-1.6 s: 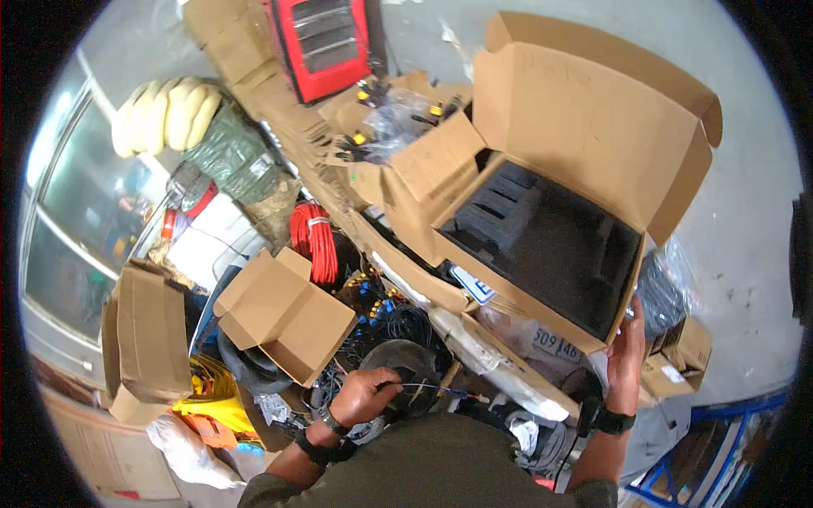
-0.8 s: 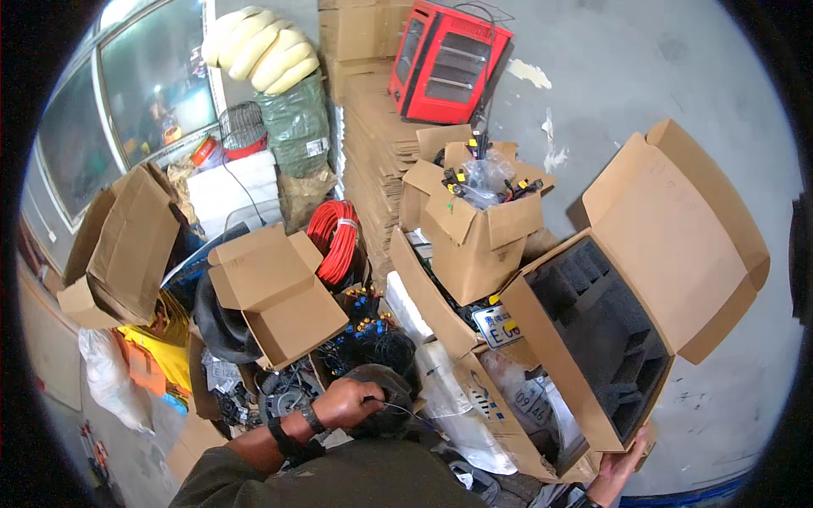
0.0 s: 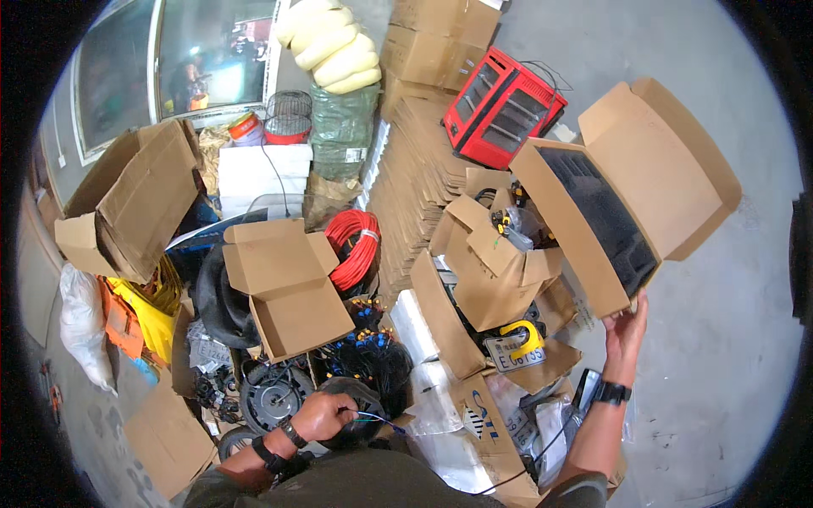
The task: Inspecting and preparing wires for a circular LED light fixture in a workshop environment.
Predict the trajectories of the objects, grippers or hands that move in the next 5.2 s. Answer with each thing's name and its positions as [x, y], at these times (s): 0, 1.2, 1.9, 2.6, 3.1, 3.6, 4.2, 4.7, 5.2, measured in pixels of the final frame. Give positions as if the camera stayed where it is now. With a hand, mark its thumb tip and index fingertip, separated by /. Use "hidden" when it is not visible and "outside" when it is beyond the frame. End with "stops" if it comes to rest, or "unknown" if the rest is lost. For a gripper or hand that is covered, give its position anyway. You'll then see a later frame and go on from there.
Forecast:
cardboard box with black foam insert: [603, 213] [496, 216] stops
round black light fixture with wires: [349, 409] [372, 395] [426, 398] [314, 406] [314, 401] [310, 402] [316, 397] [319, 391] [314, 391]
left hand: [355, 416]/[353, 411] [361, 392]/[360, 391] [416, 405]/[416, 401] [311, 421]/[314, 415] [316, 426]/[318, 422] [317, 426]/[313, 421] [320, 413]/[315, 406] [320, 403]/[320, 396] [319, 402]/[316, 398]
right hand: [642, 291]/[627, 283] [487, 442]/[482, 438] [474, 426]/[468, 421] [383, 446]/[380, 441] [395, 424]/[387, 417] [389, 418]/[383, 409] [388, 380]/[381, 370] [386, 357]/[378, 345] [378, 356]/[377, 353]

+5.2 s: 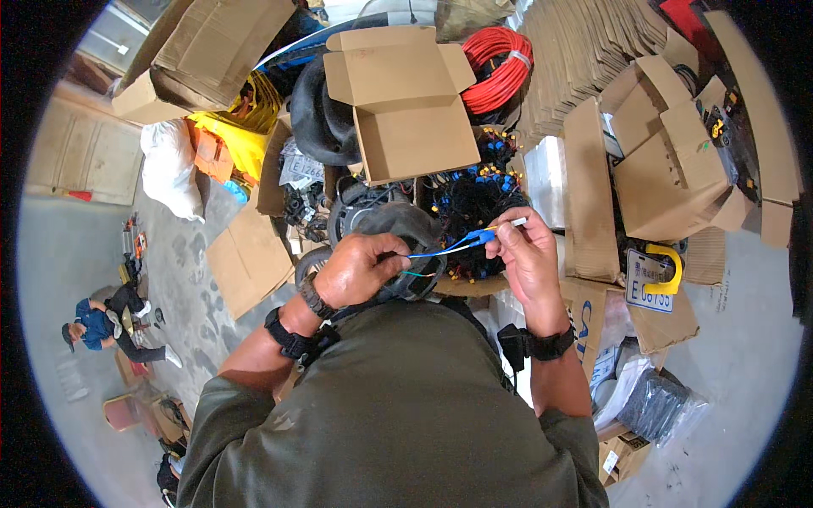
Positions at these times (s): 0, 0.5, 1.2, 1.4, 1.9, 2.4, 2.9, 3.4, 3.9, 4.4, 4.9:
round black light fixture with wires: [400, 249] [406, 247] [399, 246] [400, 245] [397, 252] [406, 251] [561, 297] [668, 403] [661, 437] [662, 409] [623, 377]
left hand: [403, 263]/[401, 256] [404, 255]/[401, 253] [394, 248]/[390, 250] [394, 248]/[390, 249] [404, 254]/[393, 255] [412, 259]/[402, 257] [420, 245]/[427, 234] [422, 246]/[427, 239] [419, 254]/[423, 247] [417, 253]/[422, 244] [419, 261]/[418, 251]
right hand: [503, 225]/[502, 219] [502, 228]/[505, 228] [482, 244]/[478, 224] [479, 246]/[476, 233] [463, 270]/[461, 259] [472, 270]/[464, 250] [639, 351]/[634, 340] [720, 457]/[725, 443] [711, 478]/[715, 467] [699, 472]/[698, 465] [669, 427]/[666, 426]

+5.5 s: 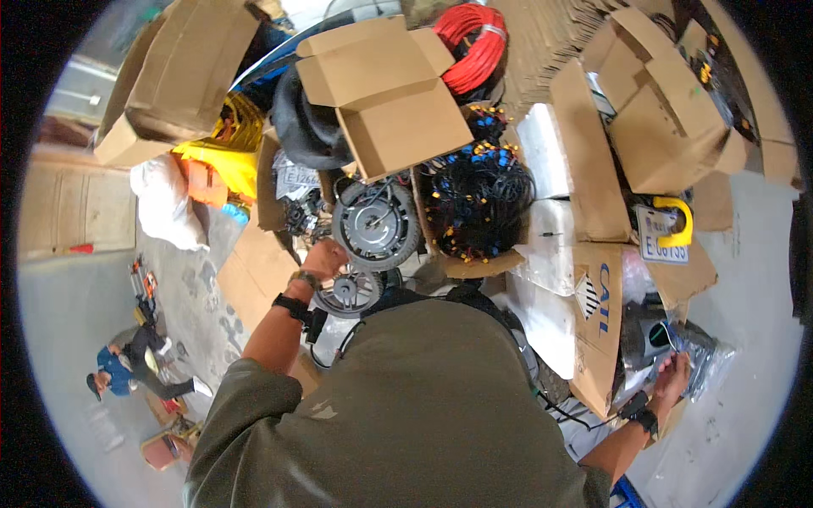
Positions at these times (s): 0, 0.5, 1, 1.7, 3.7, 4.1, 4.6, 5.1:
empty open cardboard box: [384, 95] [384, 95] [384, 95] [384, 95] [282, 202] [278, 229] stops
left hand: [344, 259]/[339, 258] [344, 279]/[339, 284] [345, 277]/[342, 281] [367, 236]/[353, 234] [283, 311]/[285, 311] [286, 331]/[290, 335] [284, 330]/[289, 335] [280, 327]/[287, 330]
right hand: [683, 351]/[682, 348] [721, 344]/[730, 339] [618, 231]/[628, 206] [600, 185]/[591, 159] stops

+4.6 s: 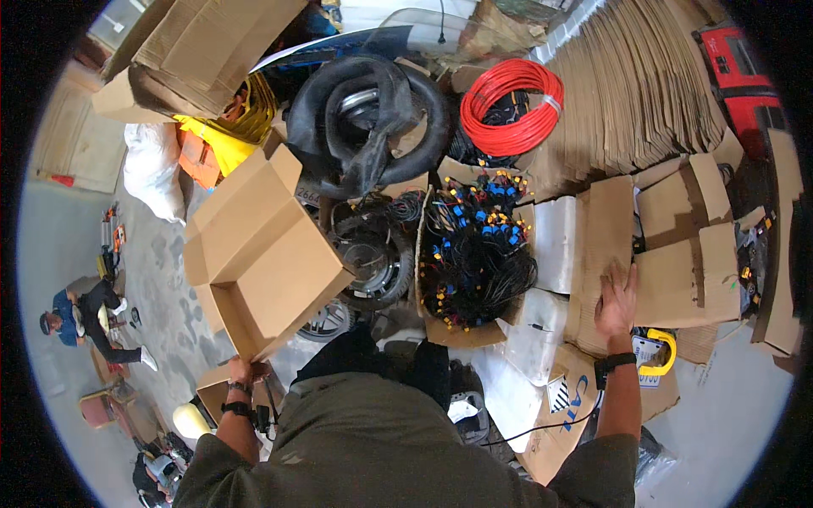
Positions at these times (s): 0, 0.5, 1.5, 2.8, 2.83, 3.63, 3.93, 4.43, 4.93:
empty open cardboard box: [264, 254] [265, 251] [269, 250] [268, 241] [268, 241] [267, 244] [255, 237] [278, 179] [309, 193]
left hand: [250, 351]/[254, 356] [247, 349]/[253, 352] [248, 350]/[253, 354] [251, 347]/[257, 348] [251, 346]/[257, 348] [239, 352]/[241, 352] [215, 345]/[217, 344] [238, 293]/[243, 296] [263, 308]/[266, 309]

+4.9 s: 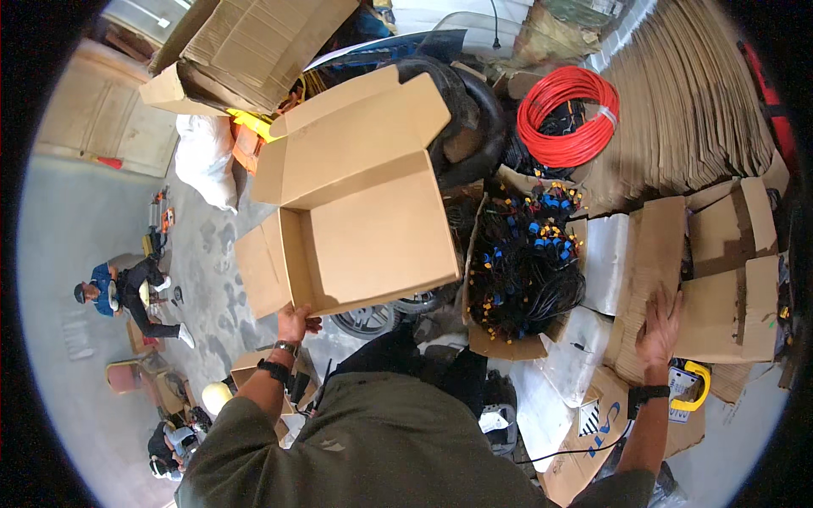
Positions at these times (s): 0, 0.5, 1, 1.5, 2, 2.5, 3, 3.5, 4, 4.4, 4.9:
empty open cardboard box: [360, 193] [362, 115] [393, 121] stops
left hand: [306, 304]/[309, 304] [295, 227]/[300, 230] [382, 279]/[381, 275] [376, 293]/[372, 295] [456, 302]/[448, 294] [504, 289]/[499, 285] [511, 289]/[507, 285] [518, 289]/[515, 288] [511, 285]/[503, 293] [502, 278]/[472, 264] [550, 303]/[544, 279]

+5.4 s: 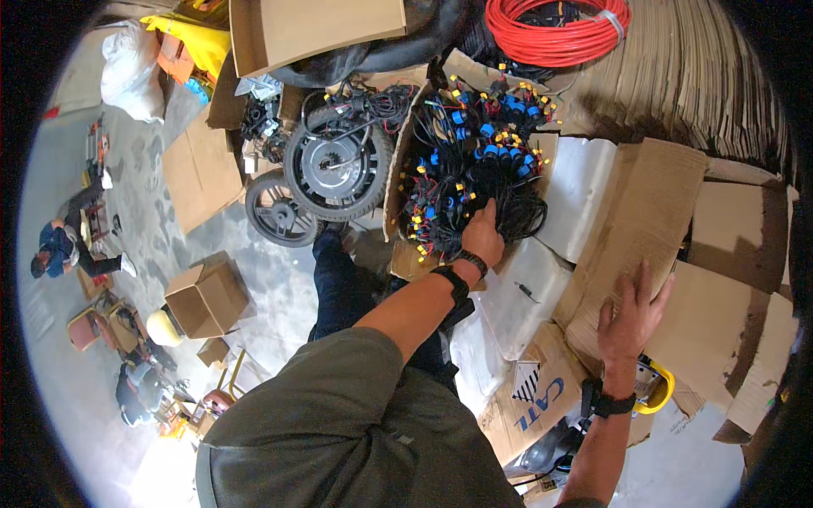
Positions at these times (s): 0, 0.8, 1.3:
left hand: [495, 234]/[489, 199] [497, 234]/[488, 199] [478, 247]/[478, 223]

